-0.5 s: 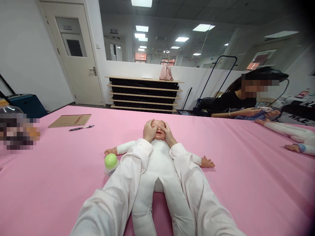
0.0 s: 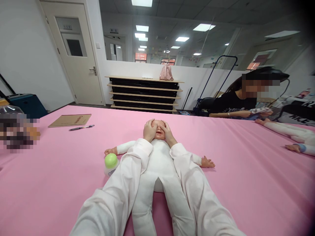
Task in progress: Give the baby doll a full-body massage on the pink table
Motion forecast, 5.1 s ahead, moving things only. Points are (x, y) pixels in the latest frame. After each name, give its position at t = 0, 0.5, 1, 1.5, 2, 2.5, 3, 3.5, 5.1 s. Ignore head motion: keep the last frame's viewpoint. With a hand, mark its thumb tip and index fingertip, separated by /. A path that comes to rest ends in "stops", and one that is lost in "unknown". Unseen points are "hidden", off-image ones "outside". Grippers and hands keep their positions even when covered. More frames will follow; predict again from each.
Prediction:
left hand: (155, 124)/(155, 119) (154, 124)/(155, 119) (156, 124)/(155, 119) (154, 123)/(155, 119) (157, 125)/(155, 119) (152, 124)/(155, 119) (157, 125)/(155, 119) (151, 124)/(154, 119) (140, 174)/(143, 168)
right hand: (161, 125)/(161, 121) (163, 125)/(161, 121) (162, 124)/(161, 121) (163, 124)/(161, 121) (161, 126)/(161, 121) (164, 125)/(161, 121) (160, 125)/(161, 121) (165, 126)/(162, 121) (178, 169)/(175, 163)

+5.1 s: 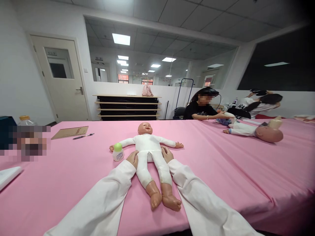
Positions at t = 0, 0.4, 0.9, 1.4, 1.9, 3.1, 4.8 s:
small white bottle with green cap: (118, 152) (118, 152) (118, 152) (118, 152) (119, 148) (132, 152) (120, 151)
left hand: (138, 155)/(140, 152) (137, 157)/(140, 153) (137, 156)/(139, 153) (132, 155)/(133, 148) (125, 147)/(115, 139) (135, 154)/(138, 151) unknown

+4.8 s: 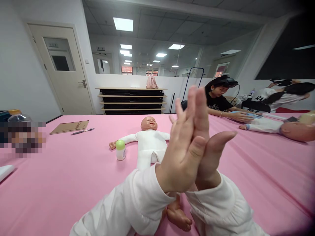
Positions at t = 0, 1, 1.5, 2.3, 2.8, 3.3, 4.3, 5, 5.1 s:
right hand: (212, 129)/(181, 102) (157, 121)/(160, 110) (149, 137)/(148, 131) (153, 140)/(149, 135) (155, 139)/(152, 139) (153, 143)/(151, 136) (154, 142)/(150, 136) (155, 140)/(155, 137) (155, 140)/(153, 139)

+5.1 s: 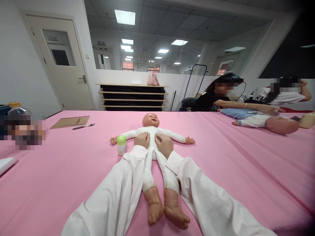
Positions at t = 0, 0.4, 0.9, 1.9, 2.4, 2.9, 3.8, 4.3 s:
left hand: (148, 134)/(150, 135) (151, 138)/(154, 133) (148, 135)/(149, 134) (153, 137)/(153, 135) (154, 133)/(157, 132) (161, 145)/(165, 142) (161, 149)/(164, 150) (164, 151)/(169, 150)
right hand: (156, 137)/(154, 135) (154, 138)/(151, 133) (160, 137)/(158, 132) (157, 134)/(154, 132) (142, 134)/(141, 137) (142, 135)/(140, 135) (158, 139)/(152, 139) (145, 136)/(138, 138)

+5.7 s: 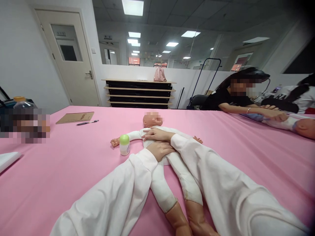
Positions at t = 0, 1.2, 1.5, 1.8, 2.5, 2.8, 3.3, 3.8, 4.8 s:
left hand: (171, 146)/(172, 141) (153, 137)/(154, 131) (150, 136)/(149, 129) (148, 135)/(146, 129) (145, 135)/(145, 128) (147, 136)/(144, 131) (143, 136)/(139, 128) (140, 137)/(142, 130) (141, 136)/(143, 130)
right hand: (144, 139)/(144, 142) (159, 134)/(155, 129) (163, 133)/(161, 128) (171, 137)/(170, 131) (175, 137)/(173, 131) (176, 138)/(175, 132) (180, 137)/(186, 132) (176, 140)/(174, 133) (178, 140)/(173, 129)

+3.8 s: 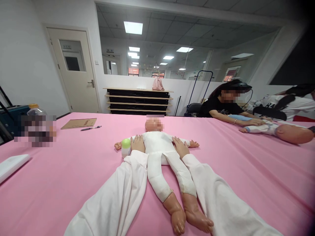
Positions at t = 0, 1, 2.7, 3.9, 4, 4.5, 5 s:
left hand: (141, 141)/(142, 135) (141, 141)/(144, 135) (149, 139)/(148, 135) (150, 140)/(148, 136) (151, 140)/(150, 136) (161, 150)/(166, 145) (145, 139)/(144, 135)
right hand: (174, 144)/(172, 137) (176, 144)/(171, 134) (166, 143)/(165, 140) (173, 140)/(172, 136) (173, 140)/(171, 134) (164, 143)/(158, 137) (172, 141)/(171, 137)

